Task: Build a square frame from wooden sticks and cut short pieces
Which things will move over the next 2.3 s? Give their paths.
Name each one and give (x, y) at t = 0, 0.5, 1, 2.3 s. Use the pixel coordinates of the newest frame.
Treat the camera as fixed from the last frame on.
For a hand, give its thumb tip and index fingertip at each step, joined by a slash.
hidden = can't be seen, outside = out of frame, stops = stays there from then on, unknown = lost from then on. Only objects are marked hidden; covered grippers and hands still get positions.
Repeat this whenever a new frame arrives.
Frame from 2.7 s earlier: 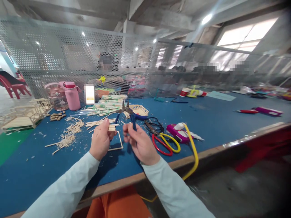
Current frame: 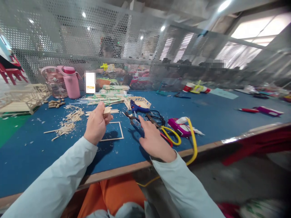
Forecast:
scissors with red and yellow handles: (165, 134) (165, 134) (159, 130) (125, 136)
blue-handled cutting pliers: (135, 123) (137, 128) stops
small bundle of wooden sticks: (107, 111) (110, 114) (112, 116) (116, 118)
left hand: (123, 102)/(122, 118) (128, 106)/(124, 120) (129, 109)/(127, 125) (131, 111)/(132, 128)
right hand: (162, 138)/(158, 118) (159, 131)/(164, 121) (181, 134)/(179, 123) (138, 135)/(134, 131)

